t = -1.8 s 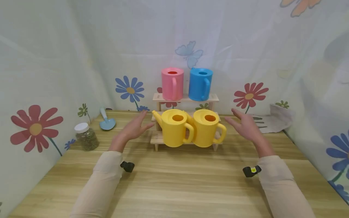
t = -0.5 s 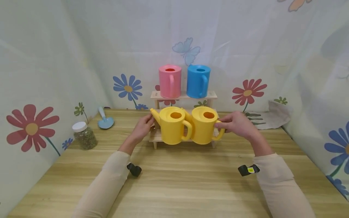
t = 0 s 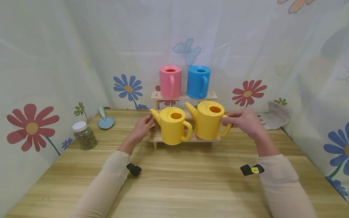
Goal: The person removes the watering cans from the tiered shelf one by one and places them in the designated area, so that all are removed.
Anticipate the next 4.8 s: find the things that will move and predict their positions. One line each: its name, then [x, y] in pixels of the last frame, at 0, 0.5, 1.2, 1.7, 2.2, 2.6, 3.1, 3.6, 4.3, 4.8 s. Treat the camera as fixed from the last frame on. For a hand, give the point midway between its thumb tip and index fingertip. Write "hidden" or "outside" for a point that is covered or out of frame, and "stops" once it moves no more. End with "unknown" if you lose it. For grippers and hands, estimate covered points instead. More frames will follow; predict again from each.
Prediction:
yellow watering can: [209, 121] [215, 115] [239, 111] [241, 112] [228, 118] [227, 120] [226, 119] [223, 117] [221, 115] [222, 113]
right hand: [217, 119] [225, 111] [249, 107] [248, 108] [232, 114] [230, 116] [228, 118] [226, 115] [222, 112] [228, 106]

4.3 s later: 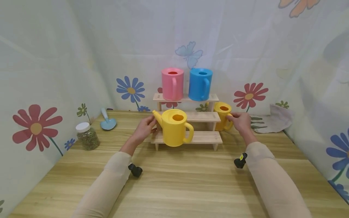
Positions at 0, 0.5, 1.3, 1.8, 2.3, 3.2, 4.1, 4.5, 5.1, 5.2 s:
yellow watering can: [174, 128] [174, 128] [174, 128] [174, 128] [173, 127] [173, 128] [194, 118] [206, 112] [246, 100] [246, 101]
right hand: [224, 114] [229, 108] [195, 117] [183, 125] [181, 124] [181, 125] [203, 112] [217, 106] [257, 97] [257, 97]

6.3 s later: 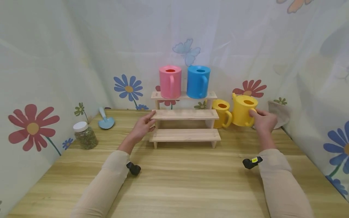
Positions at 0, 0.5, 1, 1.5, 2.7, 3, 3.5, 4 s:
yellow watering can: [244, 111] [239, 116] [237, 116] [241, 114] stops
right hand: [247, 109] [241, 115] [240, 114] [254, 102] [214, 101] [208, 90] [199, 79] [199, 78]

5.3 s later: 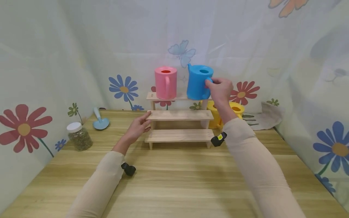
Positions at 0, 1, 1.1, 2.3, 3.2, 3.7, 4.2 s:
blue watering can: [199, 82] [230, 93] [230, 94] [230, 123] [225, 132] [224, 130] [223, 129]
right hand: [204, 79] [235, 93] [235, 95] [236, 126] [230, 134] [229, 132] [229, 131]

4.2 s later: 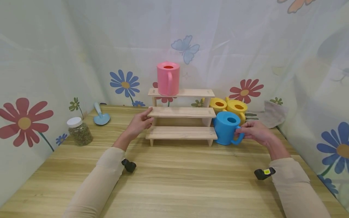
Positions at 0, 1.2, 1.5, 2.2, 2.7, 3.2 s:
right hand: [231, 129] [233, 112] [212, 108] [174, 86] [166, 78] [172, 75]

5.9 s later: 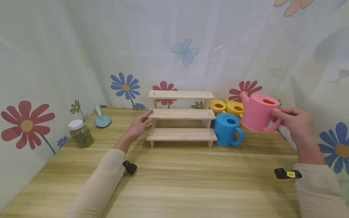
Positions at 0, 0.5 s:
pink watering can: [259, 113] [255, 126]
right hand: [267, 110] [261, 126]

